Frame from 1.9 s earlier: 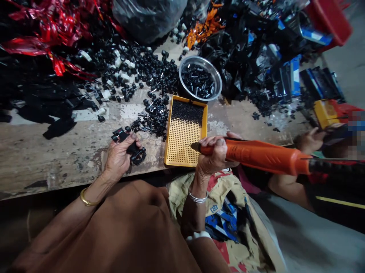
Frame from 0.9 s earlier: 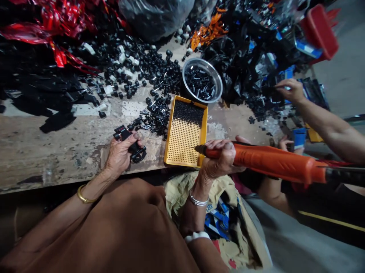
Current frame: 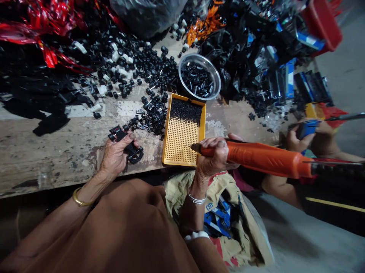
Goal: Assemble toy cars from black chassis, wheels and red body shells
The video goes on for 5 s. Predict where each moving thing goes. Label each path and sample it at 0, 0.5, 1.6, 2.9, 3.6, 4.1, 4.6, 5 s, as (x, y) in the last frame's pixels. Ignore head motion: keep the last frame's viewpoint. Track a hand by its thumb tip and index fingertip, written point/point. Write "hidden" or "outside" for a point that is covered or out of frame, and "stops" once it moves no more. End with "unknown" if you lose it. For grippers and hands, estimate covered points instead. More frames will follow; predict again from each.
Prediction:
orange electric screwdriver: (261, 157) (247, 183) (225, 180) hidden hidden hidden outside outside
black car chassis: (51, 124) (51, 124) (51, 124) (51, 124) (55, 117) (57, 132) (68, 146) (76, 138)
left hand: (137, 133)/(130, 133) (136, 132)/(130, 132) (136, 131)/(131, 132) (58, 203)/(56, 199) (46, 122)/(48, 118) (29, 137)/(51, 129) (51, 137)/(66, 138) (59, 131)/(71, 130)
right hand: (222, 139)/(231, 137) (201, 166)/(207, 159) (164, 162)/(164, 165) unknown

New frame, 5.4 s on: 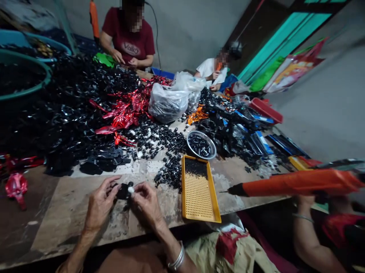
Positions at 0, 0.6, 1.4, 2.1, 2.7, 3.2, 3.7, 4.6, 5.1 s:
black car chassis: (123, 192) (130, 188) (130, 192) (130, 192) (112, 196) (63, 190) hidden hidden (62, 194)
white gearbox with black wheels: (134, 183) (136, 185) (135, 186) (135, 185) (117, 187) (70, 183) hidden hidden (67, 183)
black car chassis: hidden hidden hidden hidden hidden hidden hidden (68, 172) (116, 184)
white gearbox with black wheels: hidden hidden hidden hidden hidden hidden (138, 154) (142, 160) (125, 189)
left hand: (120, 184)/(120, 178) (131, 186)/(134, 182) (135, 191)/(137, 190) (135, 191)/(136, 189) (114, 195)/(114, 190) (66, 192)/(64, 184) (86, 169)/(92, 161) (65, 165)/(68, 166) (118, 187)/(119, 183)

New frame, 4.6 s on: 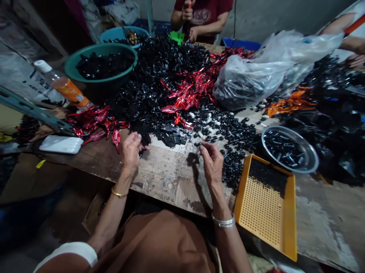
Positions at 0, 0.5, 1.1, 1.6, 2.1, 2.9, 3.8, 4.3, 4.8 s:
black car chassis: (144, 140) (174, 161) (171, 165) (176, 163) (169, 153) (158, 151) (154, 160) (160, 163) (164, 165)
white gearbox with black wheels: (201, 147) (182, 169) (182, 172) (185, 172) (180, 171) (173, 170) (166, 168) (170, 168) (174, 171)
white gearbox with black wheels: hidden hidden hidden hidden (199, 165) hidden hidden hidden (187, 178)
left hand: (143, 134)/(143, 135) (177, 164)/(176, 162) (184, 175)/(177, 164) (187, 177)/(181, 164) (178, 159)/(175, 153) (166, 154)/(164, 151) (163, 166)/(161, 160) (169, 166)/(168, 165) (173, 167)/(171, 169)
right hand: (199, 145)/(199, 144) (189, 166)/(190, 163) (188, 168)/(186, 163) (189, 171)/(194, 168) (198, 167)/(202, 164) (184, 181)/(181, 175) (173, 168)/(172, 166) (171, 170)/(176, 166) (177, 171)/(183, 165)

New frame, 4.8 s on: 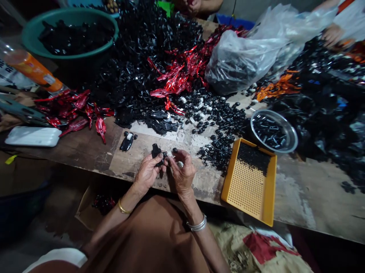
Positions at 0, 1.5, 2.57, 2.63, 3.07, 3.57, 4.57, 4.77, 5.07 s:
black car chassis: (157, 152) (163, 160) (140, 148) stops
white gearbox with black wheels: (167, 158) (166, 152) (146, 145) stops
black car chassis: hidden hidden hidden hidden (159, 117) (164, 128) (177, 157) (178, 162) (173, 159)
white gearbox with black wheels: (180, 164) hidden (182, 164) (182, 163) (190, 162) (190, 162) (188, 152) (185, 156) (178, 151)
left hand: (166, 153)/(164, 155) (174, 163)/(173, 160) (140, 142)/(136, 133) (141, 138)/(141, 128) (155, 125)/(159, 121) (170, 135)/(163, 131) (181, 163)/(180, 161) (180, 166)/(179, 165) (161, 150)/(165, 143)
right hand: (170, 157)/(175, 151) (167, 156)/(168, 155) (179, 165)/(181, 161) (181, 165)/(181, 161) (198, 165)/(196, 155) (191, 162)/(191, 162) (188, 153)/(191, 151) (183, 157)/(185, 153) (173, 152)/(175, 152)

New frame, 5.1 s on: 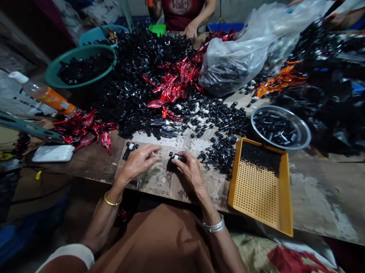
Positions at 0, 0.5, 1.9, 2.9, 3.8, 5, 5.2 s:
white gearbox with black wheels: (176, 157) (166, 154) stops
black car chassis: hidden hidden (145, 120) (176, 162) (176, 162) (170, 171) (170, 171)
white gearbox with black wheels: hidden (192, 127) (188, 161) (178, 155) (178, 156) (177, 163) (177, 163)
left hand: (159, 157)/(162, 150) (156, 131)/(158, 131) (148, 120)/(145, 116) (177, 161)/(178, 156) (175, 163)/(175, 159) (167, 137)/(172, 138) (165, 137)/(167, 137)
right hand: (171, 158)/(173, 158) (194, 131)/(191, 132) (191, 162)/(190, 163) (180, 157)/(180, 162) (180, 159)/(180, 163) (188, 152)/(187, 148) (207, 126)/(203, 127)

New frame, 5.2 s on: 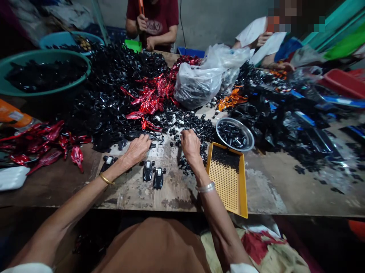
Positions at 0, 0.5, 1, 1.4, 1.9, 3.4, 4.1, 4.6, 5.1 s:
black car chassis: (151, 145) (139, 148) (152, 163) (153, 166) (152, 167) (126, 169) stops
white gearbox with black wheels: hidden (176, 129) (156, 158) (157, 160) (157, 161) (125, 162) stops
black car chassis: hidden hidden hidden hidden hidden hidden (143, 136) (173, 146) (160, 164)
left hand: (145, 147)/(148, 146) (137, 146)/(143, 142) (151, 164)/(156, 159) (152, 168)/(158, 162) (151, 171)/(155, 164) (121, 149)/(124, 142) (137, 137)/(138, 137) (170, 148)/(171, 144) (154, 118)/(157, 115)
right hand: (184, 135)/(180, 136) (178, 129)/(177, 130) (156, 159)/(157, 164) (157, 162)/(159, 168) (156, 164)/(158, 171) (158, 149)/(155, 147) (172, 141)/(167, 140) (177, 140)/(176, 136) (161, 153)/(158, 150)

